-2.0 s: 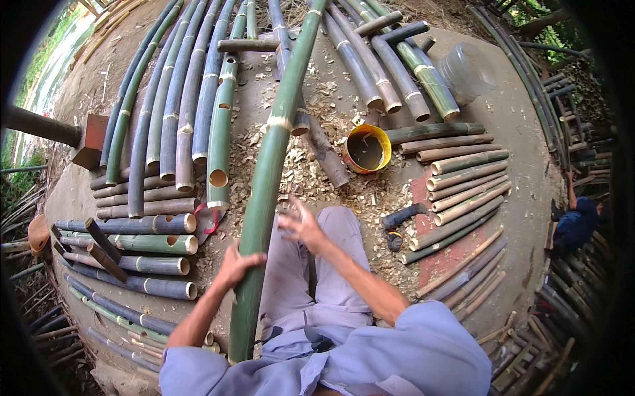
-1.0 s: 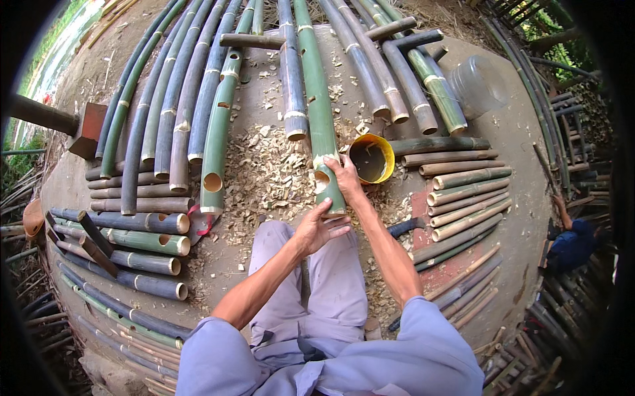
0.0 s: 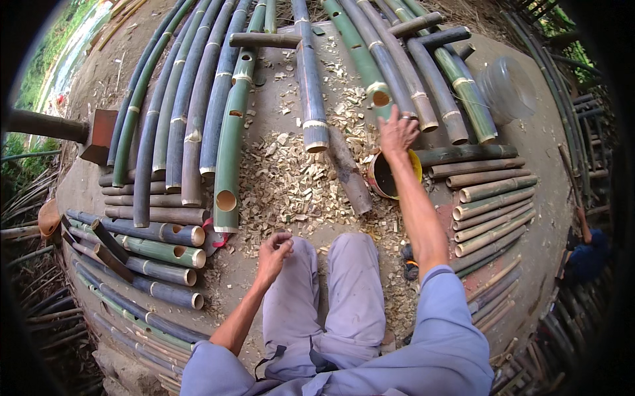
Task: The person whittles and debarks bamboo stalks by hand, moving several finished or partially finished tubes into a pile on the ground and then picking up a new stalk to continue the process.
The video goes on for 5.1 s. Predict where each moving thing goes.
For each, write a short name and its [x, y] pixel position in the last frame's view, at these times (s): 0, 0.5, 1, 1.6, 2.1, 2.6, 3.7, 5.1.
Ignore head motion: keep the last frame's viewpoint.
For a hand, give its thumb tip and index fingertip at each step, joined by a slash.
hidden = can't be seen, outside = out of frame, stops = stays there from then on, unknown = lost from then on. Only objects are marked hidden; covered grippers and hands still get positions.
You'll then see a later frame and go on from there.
blue-grey bamboo pole with side peg: [309, 69] [309, 69] [310, 75] [319, 76] [342, 69] stops
green bamboo pole with cut holes: [235, 113] [235, 113] [235, 113] [235, 113] [235, 113] [235, 113] [323, 143] [270, 281]
left hand: [290, 243]/[290, 237] [293, 259]/[291, 252] [298, 257]/[295, 252] [298, 256]/[296, 251] [298, 256]/[296, 251] [213, 244]/[231, 238] [370, 317]/[368, 305] [244, 294]/[289, 260]
right hand: [379, 119]/[395, 105] [309, 148]/[330, 124] [301, 149]/[331, 131] [329, 135]/[335, 135] [395, 125]/[379, 124] [379, 146]/[370, 149] [347, 249]/[361, 216] [496, 323]/[512, 312]

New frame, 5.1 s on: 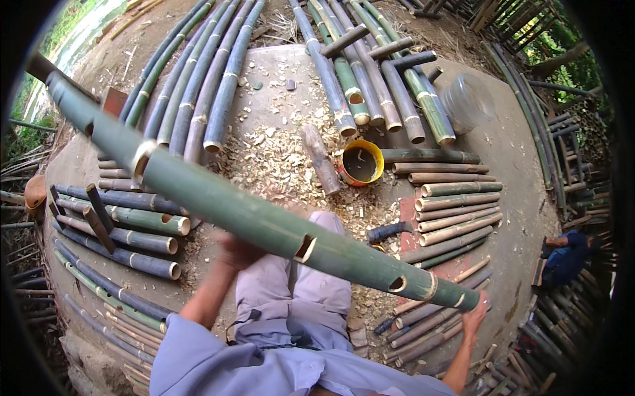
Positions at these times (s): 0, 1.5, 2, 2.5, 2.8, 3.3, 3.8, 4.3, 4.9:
green bamboo pole with cut holes: [248, 220] [303, 159] [253, 170] [232, 196] [227, 200] [229, 175] [243, 123] [257, 87] [289, 78]
left hand: [227, 215]/[266, 203] [234, 307]/[222, 273] [233, 345]/[217, 322] [237, 341]/[230, 327] [233, 306]/[229, 297] [214, 179]/[216, 175] [236, 225]/[229, 214] [253, 148]/[249, 154] [312, 137]/[286, 118]
right hand: [467, 305]/[481, 291] [275, 190]/[276, 183] [232, 197]/[239, 194] [227, 203]/[233, 201] [239, 232]/[249, 217] [211, 268]/[224, 250] [241, 195]/[260, 179] [296, 230]/[299, 221] [322, 186]/[326, 178]

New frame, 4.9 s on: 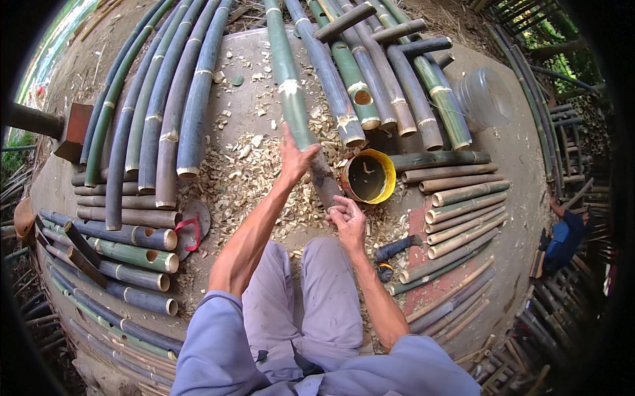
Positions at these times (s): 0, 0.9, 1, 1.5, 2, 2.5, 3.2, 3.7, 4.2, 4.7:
green bamboo pole with cut holes: [285, 69] [309, 66] stops
plain blue-grey bamboo pole: [203, 73] [203, 73] [203, 73] [203, 73] [203, 73] [203, 73] [212, 72] [263, 60] [281, 59] [285, 64]
left hand: [318, 147]/[283, 122] [238, 239]/[235, 229] [231, 255]/[226, 246] [287, 264]/[272, 244] [282, 262]/[264, 243] [280, 260]/[263, 242] [217, 158]/[196, 147] [284, 134]/[274, 133] [309, 134]/[277, 120] [327, 156]/[294, 119]
right hand: [332, 210]/[335, 198] [323, 258]/[324, 245] [327, 254]/[328, 242] [329, 245]/[330, 237] [316, 248]/[321, 242] stops

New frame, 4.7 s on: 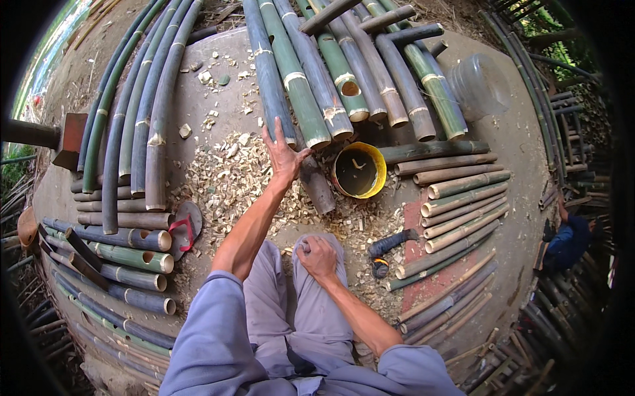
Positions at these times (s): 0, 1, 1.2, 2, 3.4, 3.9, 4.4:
plain blue-grey bamboo pole: [265, 61] [262, 44] stops
clear plastic jug: [478, 87] [478, 87] [478, 87] [478, 87] [478, 87] [478, 87] [492, 118]
left hand: [311, 152]/[275, 116] [275, 189]/[264, 167] [259, 249]/[252, 234] [267, 249]/[252, 233] [263, 252]/[248, 236] [262, 256]/[250, 241] [259, 260]/[247, 244]
right hand: [302, 247]/[307, 242] [301, 247]/[307, 243] [303, 245]/[308, 240] [304, 233]/[310, 229] [461, 139]/[465, 140] [482, 103]/[496, 91] [508, 123]/[514, 130]

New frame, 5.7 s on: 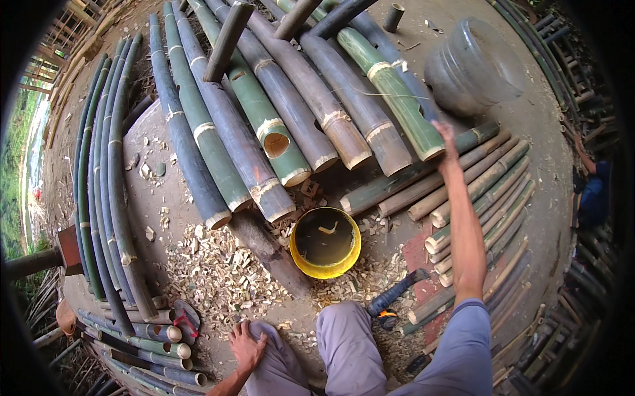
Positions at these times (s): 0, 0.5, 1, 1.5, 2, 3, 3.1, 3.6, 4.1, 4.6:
dark blue bamboo pole with holes: [399, 65] [412, 55] [421, 52] stops
green bamboo pole with yellow streaks: [380, 71] [380, 71] [376, 78] [405, 61] [415, 57] stops
grey bamboo pole with dark peg: [349, 91] [349, 91] [349, 91] [349, 91] [355, 84] [398, 67] [397, 68] [382, 66] stops
brownish bamboo pole with side peg: [310, 84] [310, 84] [310, 84] [310, 84] [310, 84] [310, 84] [310, 84] [334, 71] [332, 70] [328, 66]
right hand: [434, 120]/[436, 120] [453, 107]/[464, 115] [418, 140]/[420, 143] [452, 105]/[467, 116] [384, 128]/[393, 118] [430, 101]/[447, 97] [425, 105]/[444, 95] [364, 125]/[385, 106] [370, 123]/[394, 110] [372, 118]/[395, 102]

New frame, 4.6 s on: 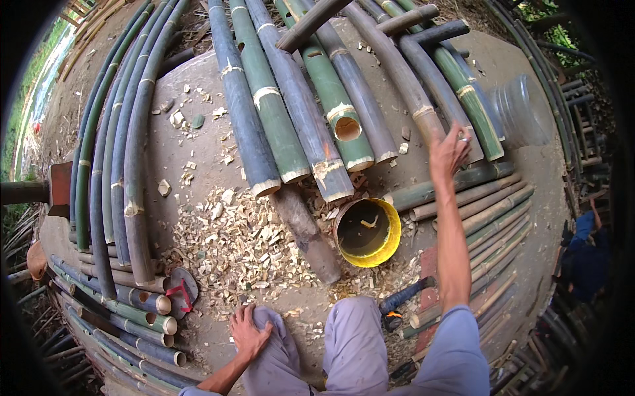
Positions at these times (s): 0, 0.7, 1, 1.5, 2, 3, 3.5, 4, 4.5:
green bamboo pole with cut holes: [326, 84] [326, 84] [326, 84] [329, 84] [358, 80] stops
blue-grey bamboo pole with side peg: [297, 93] [297, 93] [297, 93] [297, 93] [297, 93] [290, 89] [315, 73] [322, 78] [318, 79]
grey-blue bamboo pole with holes: [353, 79] [382, 81] [380, 79] stops
right hand: [429, 132]/[450, 124] [404, 144]/[418, 145] [416, 132]/[404, 140] [360, 145]/[374, 141] [401, 150]/[388, 154] [301, 176]/[332, 152] [345, 136]/[368, 125] [347, 143]/[374, 128] [342, 143]/[366, 124]

